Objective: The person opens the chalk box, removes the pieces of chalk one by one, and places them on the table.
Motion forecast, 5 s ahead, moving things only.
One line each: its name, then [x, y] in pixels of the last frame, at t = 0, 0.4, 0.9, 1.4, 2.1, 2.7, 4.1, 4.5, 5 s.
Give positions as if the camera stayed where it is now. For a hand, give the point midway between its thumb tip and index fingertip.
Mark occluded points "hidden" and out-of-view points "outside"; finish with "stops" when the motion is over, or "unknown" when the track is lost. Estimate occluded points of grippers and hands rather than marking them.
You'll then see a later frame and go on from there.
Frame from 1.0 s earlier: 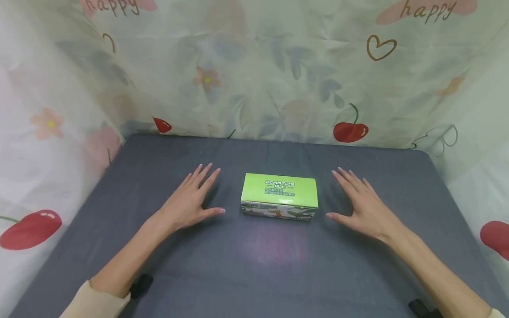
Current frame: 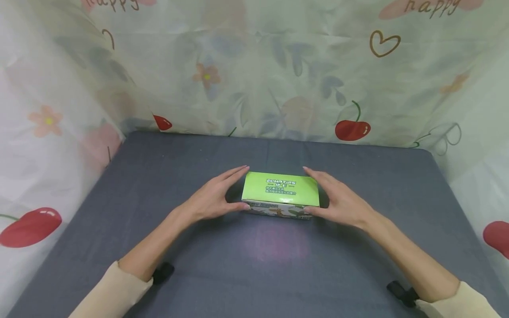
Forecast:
right hand: [302, 188] [299, 189] [299, 191] [299, 191] [301, 185] [311, 188] [318, 184] [315, 183] [311, 181]

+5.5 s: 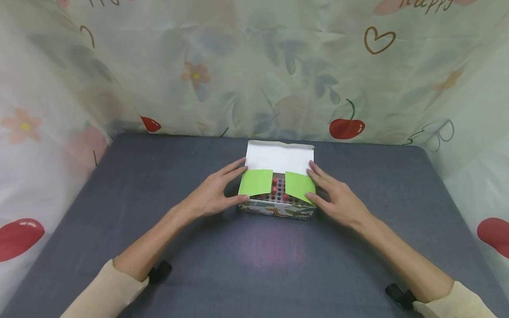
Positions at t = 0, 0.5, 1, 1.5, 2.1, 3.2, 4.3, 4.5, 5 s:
left hand: [249, 181] [248, 182] [249, 182] [254, 182] [256, 177] [237, 168] [233, 183] [235, 184] [240, 185]
right hand: [305, 182] [303, 183] [301, 186] [299, 184] [302, 179] [318, 176] [326, 185] [325, 190] [319, 193]

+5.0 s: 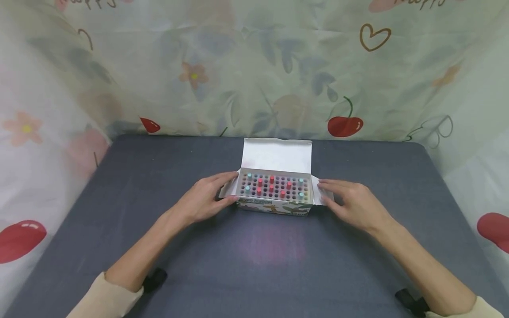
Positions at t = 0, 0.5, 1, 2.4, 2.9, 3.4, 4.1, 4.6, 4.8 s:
light blue chalk stick: [301, 180] [301, 180] [301, 180] [301, 180] [302, 177] [303, 175] [301, 180] [290, 191] [287, 196]
right hand: [318, 191] [319, 186] [306, 182] [298, 182] [300, 177] [300, 170] [300, 170] [291, 178] [287, 183]

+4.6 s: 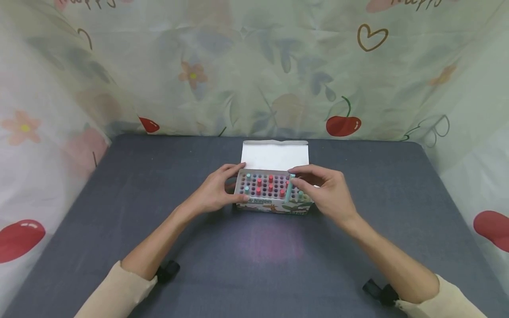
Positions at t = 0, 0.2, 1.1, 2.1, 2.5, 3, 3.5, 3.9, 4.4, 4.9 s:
light blue chalk stick: [289, 190] [286, 194] [263, 227] [259, 244] stops
right hand: [290, 177] [286, 181] [261, 210] [260, 225] [264, 218] [279, 203] [297, 187] [301, 191] stops

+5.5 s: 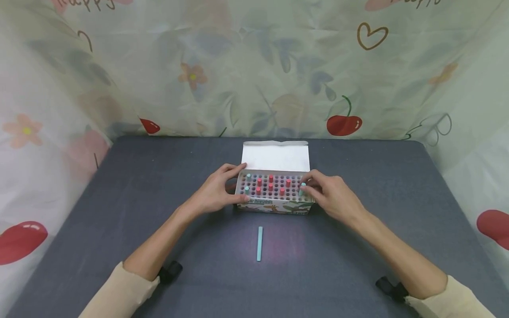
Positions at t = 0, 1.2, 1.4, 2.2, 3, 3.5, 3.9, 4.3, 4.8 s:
light blue chalk stick: [302, 190] [296, 196] [290, 205] [269, 241] [263, 244] stops
right hand: [300, 188] [294, 185] [288, 192] [268, 225] [268, 225] [277, 201] [289, 183] stops

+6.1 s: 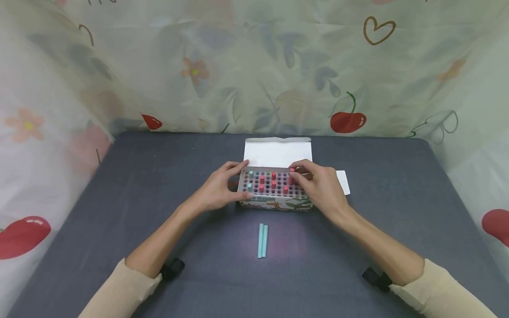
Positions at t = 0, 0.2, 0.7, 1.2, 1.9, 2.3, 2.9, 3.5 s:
red chalk stick: [291, 177] [292, 176] [293, 177] [288, 195] [281, 219] [276, 233] [271, 240] [269, 242]
right hand: [288, 173] [289, 170] [293, 167] [287, 180] [279, 204] [275, 216] [270, 225] [271, 223]

